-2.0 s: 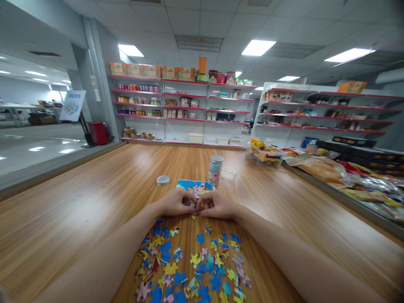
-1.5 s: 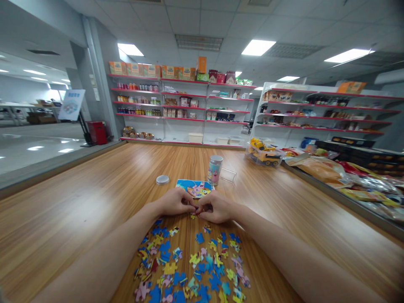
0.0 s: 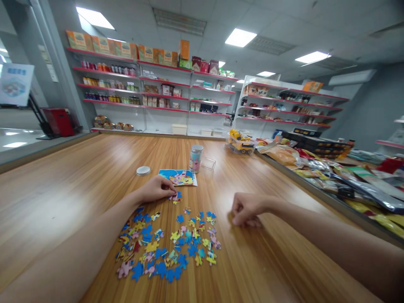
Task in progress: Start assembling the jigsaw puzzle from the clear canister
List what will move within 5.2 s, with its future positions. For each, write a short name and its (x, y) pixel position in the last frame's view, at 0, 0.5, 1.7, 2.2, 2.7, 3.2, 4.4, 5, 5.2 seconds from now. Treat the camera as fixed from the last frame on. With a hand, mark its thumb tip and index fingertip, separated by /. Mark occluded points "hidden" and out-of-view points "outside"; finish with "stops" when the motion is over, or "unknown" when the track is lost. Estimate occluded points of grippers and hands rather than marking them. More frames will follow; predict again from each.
left hand: (176, 194)/(176, 196) (176, 195)/(175, 197) (177, 192)/(176, 193) (174, 183)/(164, 190) (175, 185)/(165, 192) (175, 185)/(164, 192) (161, 194)/(149, 196) (144, 205)/(130, 200) (144, 205)/(132, 198)
right hand: (235, 227)/(241, 228) (260, 280)/(285, 278) unknown

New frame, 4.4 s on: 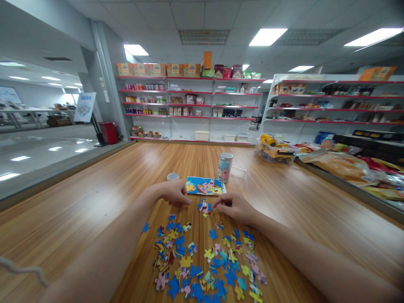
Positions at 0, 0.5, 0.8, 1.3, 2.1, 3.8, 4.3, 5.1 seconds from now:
left hand: (191, 205)/(179, 205) (176, 214)/(163, 208) (176, 215)/(165, 205) (177, 220)/(163, 210) (183, 230)/(171, 224) (181, 253)/(177, 235) unknown
right hand: (216, 208)/(213, 211) (216, 209)/(213, 212) (216, 209)/(213, 212) (216, 210)/(214, 213) (217, 214)/(211, 216) (217, 245)/(205, 245) (242, 231)/(249, 224) (230, 260)/(235, 244)

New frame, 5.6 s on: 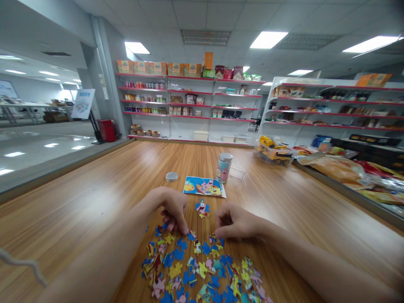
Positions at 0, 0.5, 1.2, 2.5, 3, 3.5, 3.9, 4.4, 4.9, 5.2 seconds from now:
blue puzzle piece with pink and white detail: (192, 237) (197, 236) (199, 235) (203, 235) (209, 232) stops
left hand: (188, 239)/(173, 231) (197, 233)/(180, 228) (207, 215)/(185, 220) (196, 229)/(180, 229) (196, 229)/(180, 229) (197, 249)/(180, 242) (200, 257)/(182, 245) (209, 249)/(183, 244) stops
right hand: (213, 240)/(222, 237) (209, 224)/(209, 226) (214, 242)/(201, 235) (212, 239)/(207, 238) (215, 231)/(229, 236) (213, 241)/(228, 241) (210, 254)/(227, 244) (219, 263)/(232, 245) (212, 235)/(227, 238) (215, 229)/(216, 231)

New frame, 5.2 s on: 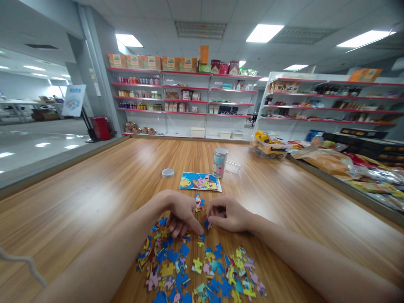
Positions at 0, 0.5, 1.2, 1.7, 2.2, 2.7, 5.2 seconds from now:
small section of joined puzzle pieces: (199, 203) (200, 203) (198, 203) (200, 203) (207, 208) (207, 209) (204, 206)
blue puzzle piece with pink and white detail: (207, 224) (208, 218) (209, 210) (211, 203) (211, 202) (210, 203) (207, 200)
left hand: (203, 240)/(182, 237) (198, 214)/(196, 214) (198, 201)/(198, 200) (199, 201)/(200, 198) (206, 208)/(209, 201) (206, 209)/(209, 201) unknown

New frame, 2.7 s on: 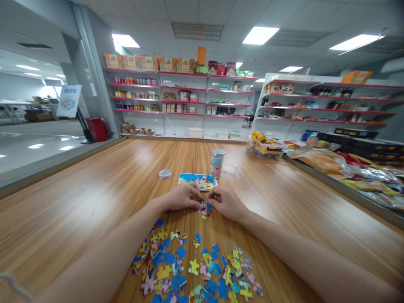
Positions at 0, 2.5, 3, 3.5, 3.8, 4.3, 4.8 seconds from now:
right hand: (210, 200)/(208, 201) (214, 205)/(204, 205) (215, 203)/(204, 202) (216, 201)/(204, 198) (215, 203)/(205, 203) (212, 202)/(206, 206) (207, 216)/(199, 205)

